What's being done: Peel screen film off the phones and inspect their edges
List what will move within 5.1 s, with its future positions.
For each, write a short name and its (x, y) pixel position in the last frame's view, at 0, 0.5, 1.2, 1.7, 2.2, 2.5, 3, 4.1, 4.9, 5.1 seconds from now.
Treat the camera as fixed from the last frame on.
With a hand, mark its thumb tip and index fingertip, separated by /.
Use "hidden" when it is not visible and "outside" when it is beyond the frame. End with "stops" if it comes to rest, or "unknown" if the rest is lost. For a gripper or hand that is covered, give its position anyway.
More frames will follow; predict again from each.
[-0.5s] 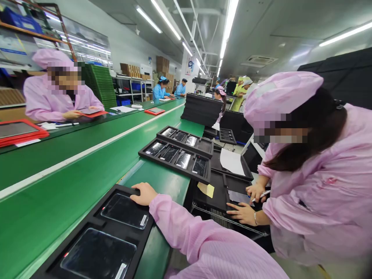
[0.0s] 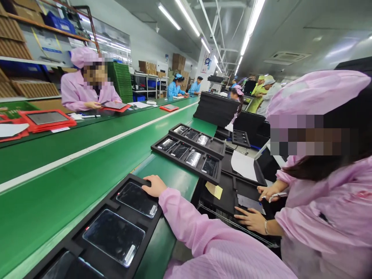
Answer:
dark smartphone with white label: (114, 236) (114, 236) (114, 236) (114, 236) (114, 236) (114, 236) (82, 261) (79, 253) (81, 250) (83, 245)
right hand: (141, 187)/(143, 182) (141, 188)/(141, 181) (107, 206)/(107, 208) (102, 216)/(105, 212) (79, 261)/(71, 251) (80, 257)/(75, 260) (88, 230)/(88, 240) (85, 230)/(75, 232) (82, 234)/(65, 242) outside

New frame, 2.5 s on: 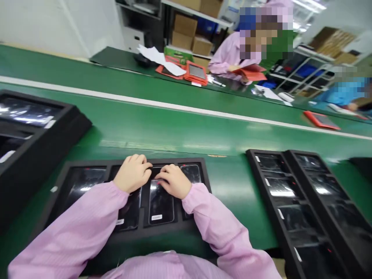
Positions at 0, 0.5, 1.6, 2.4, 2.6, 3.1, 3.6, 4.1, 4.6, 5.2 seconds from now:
dark smartphone with white label: (162, 198) (161, 193) (163, 188) (165, 190) (166, 186) (166, 190) (165, 193) (162, 191) stops
left hand: (148, 169)/(151, 169) (148, 170)/(156, 166) (154, 177)/(166, 166) (161, 191)/(167, 168) (161, 193)/(168, 174) (160, 192)/(168, 174) (153, 182)/(152, 174) (172, 194)/(176, 195) (171, 194)/(177, 191) (170, 204)/(184, 201)
right hand: (157, 181)/(155, 179) (170, 174)/(167, 180) (171, 174)/(168, 170) (170, 177)/(163, 172) (148, 204)/(140, 204) (177, 183)/(171, 176) (180, 172)/(182, 167) (197, 172)/(197, 174) (195, 170)/(193, 164) (192, 175)/(187, 169)

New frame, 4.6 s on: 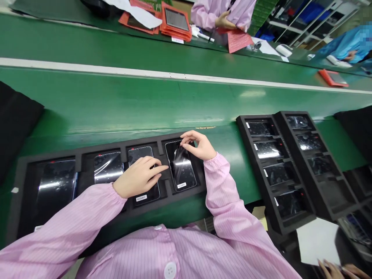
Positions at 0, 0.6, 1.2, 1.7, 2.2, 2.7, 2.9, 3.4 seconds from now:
dark smartphone with white label: (181, 165) (181, 165) (181, 165) (181, 165) (183, 165) (182, 161) (195, 161) (173, 163)
dark smartphone with white label: (109, 181) (109, 181) (109, 181) (109, 181) (109, 181) (109, 181) (109, 181) (84, 180)
left hand: (159, 173)/(167, 168) (160, 182)/(174, 177) (158, 183)/(174, 177) (162, 180)/(166, 167) (147, 178)/(156, 161) (135, 185)/(146, 169) (126, 181)/(124, 164) (84, 180)/(91, 164)
right hand: (183, 145)/(180, 139) (179, 150)/(174, 144) (178, 144)/(179, 134) (170, 163)/(174, 143) (191, 156)/(185, 141) (181, 161)/(184, 147) (198, 155)/(199, 143) (165, 166)/(171, 150)

